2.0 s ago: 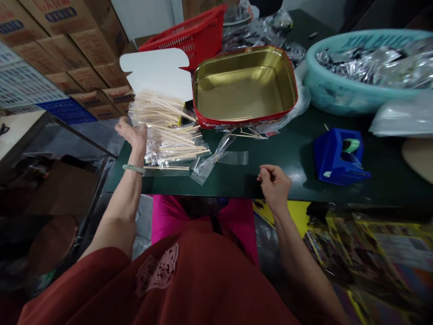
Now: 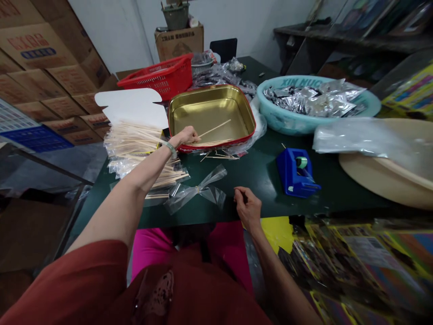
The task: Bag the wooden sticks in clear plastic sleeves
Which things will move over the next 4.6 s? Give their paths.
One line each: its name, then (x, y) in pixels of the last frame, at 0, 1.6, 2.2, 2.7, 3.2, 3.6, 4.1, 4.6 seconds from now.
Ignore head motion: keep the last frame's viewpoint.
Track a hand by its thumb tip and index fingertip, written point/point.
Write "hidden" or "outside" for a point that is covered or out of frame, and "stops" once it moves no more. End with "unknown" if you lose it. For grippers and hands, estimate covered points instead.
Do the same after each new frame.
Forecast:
small bunch of wooden sticks: (212, 130) (213, 140) (200, 110) (210, 118) (275, 133) (290, 159) (246, 164) (245, 164)
clear plastic sleeve: (198, 189) (198, 189) (198, 189) (198, 189) (198, 189) (203, 183) (210, 188) (209, 185)
left hand: (199, 141)/(194, 143) (197, 147)/(197, 148) (196, 132)/(194, 134) (198, 140)/(196, 142) (204, 143)/(205, 142) (204, 181)/(207, 180) (206, 191)/(202, 192) (208, 186)/(216, 184)
right hand: (236, 190)/(233, 190) (235, 190)/(230, 190) (235, 172)/(231, 174) (208, 114)/(208, 116) (267, 132)/(267, 138) (262, 161)/(258, 165) (231, 166)/(232, 170) (232, 169)/(231, 172)

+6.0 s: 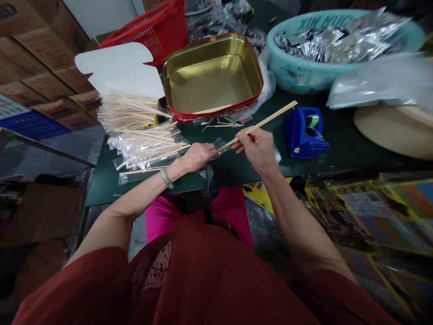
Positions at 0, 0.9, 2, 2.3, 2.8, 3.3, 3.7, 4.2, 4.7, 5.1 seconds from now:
small bunch of wooden sticks: (256, 127) (248, 139) (344, 132) (285, 139) (196, 195) (195, 189) (201, 187) (199, 196) (209, 178) (212, 190)
clear plastic sleeve: (212, 151) (215, 150) (273, 150) (236, 163) (202, 194) (203, 185) (212, 180) (208, 187) (210, 173) (216, 180)
left hand: (209, 153)/(211, 157) (213, 155)/(213, 157) (205, 131)/(208, 123) (237, 172)/(234, 175) (228, 174)/(221, 180) (224, 164)/(223, 171) (220, 167)/(230, 170) (222, 163)/(229, 165) (219, 146)/(218, 155) (229, 156)/(224, 168)
right hand: (233, 132)/(234, 137) (224, 148)/(221, 151) (300, 139)/(297, 140) (248, 149)/(248, 153) (227, 156)/(221, 148) (220, 160)/(224, 149) (227, 161)/(224, 162) (278, 158)/(274, 157) (262, 199)/(257, 197) (223, 178)/(226, 162)

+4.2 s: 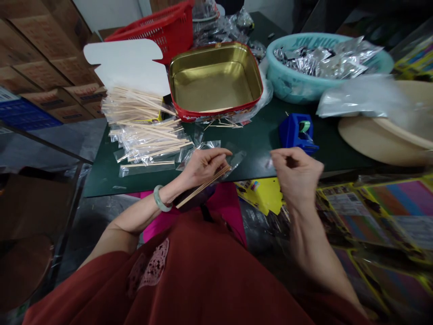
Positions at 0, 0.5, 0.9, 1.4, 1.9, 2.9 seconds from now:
small bunch of wooden sticks: (203, 187) (215, 169) (218, 181) (214, 195) (213, 194) (207, 204)
clear plastic sleeve: (213, 179) (217, 164) (223, 171) (215, 189) (213, 190) (208, 199)
left hand: (227, 156)/(233, 159) (227, 139)/(224, 148) (236, 148)/(229, 161) (230, 163)/(232, 161) (225, 167)/(226, 170) (226, 171)/(233, 166)
right hand: (277, 156)/(273, 155) (257, 197)/(253, 196) (228, 170)/(231, 155) (235, 168)/(233, 167) (237, 169)/(228, 170) (236, 179)/(219, 174)

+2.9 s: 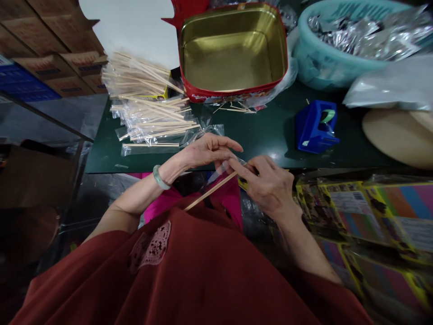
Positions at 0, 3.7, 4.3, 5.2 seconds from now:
small bunch of wooden sticks: (212, 190) hidden (157, 125) (157, 125)
clear plastic sleeve: (214, 184) hidden (157, 125) (157, 125)
small bunch of wooden sticks: hidden (219, 46) (285, 119) (274, 126)
clear plastic sleeve: hidden (207, 121) (207, 121) (217, 133)
left hand: (236, 157)/(244, 152) (222, 75)/(216, 70) (252, 138)/(247, 145) (191, 149)/(201, 148)
right hand: (246, 166)/(228, 160) (263, 194)/(255, 194) (265, 122)/(261, 123) (259, 123)/(251, 130)

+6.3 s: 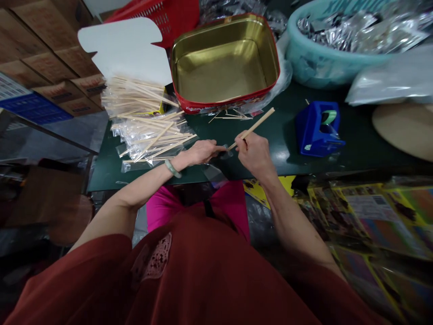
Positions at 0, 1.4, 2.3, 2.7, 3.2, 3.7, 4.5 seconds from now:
small bunch of wooden sticks: (251, 129) (268, 132) (267, 133) (265, 135) (267, 140) (257, 145) (401, 119)
clear plastic sleeve: (215, 154) (218, 152) (215, 157) (214, 157) (224, 156) (223, 160) (309, 151)
left hand: (214, 153)/(222, 152) (211, 154)/(210, 159) (212, 157)/(209, 159) (212, 158)/(210, 159) (220, 158)/(218, 160) (214, 162)/(215, 153) (214, 151)/(208, 137)
right hand: (236, 139)/(233, 142) (240, 139)/(237, 144) (237, 139)/(234, 143) (237, 140)/(234, 143) (237, 142)/(235, 148) (234, 147)/(233, 151) (330, 124)/(335, 131)

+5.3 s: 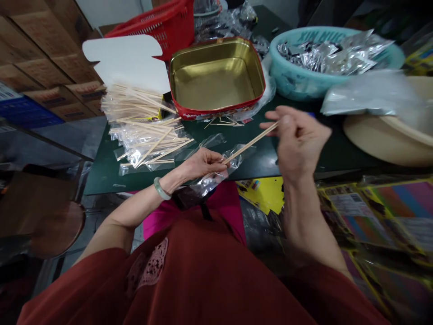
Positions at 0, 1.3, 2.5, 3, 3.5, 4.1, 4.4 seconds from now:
small bunch of wooden sticks: (250, 144) (204, 175) (209, 168) (217, 172) (210, 192) stops
clear plastic sleeve: (218, 172) (214, 167) (209, 164) (219, 164) (213, 182) stops
left hand: (231, 168)/(229, 170) (224, 150)/(222, 157) (218, 129)/(216, 140) (230, 138)/(226, 148) (231, 156)/(227, 154) (223, 158)/(230, 155) (222, 159)/(229, 157)
right hand: (274, 120)/(266, 115) (239, 149)/(232, 144) unknown

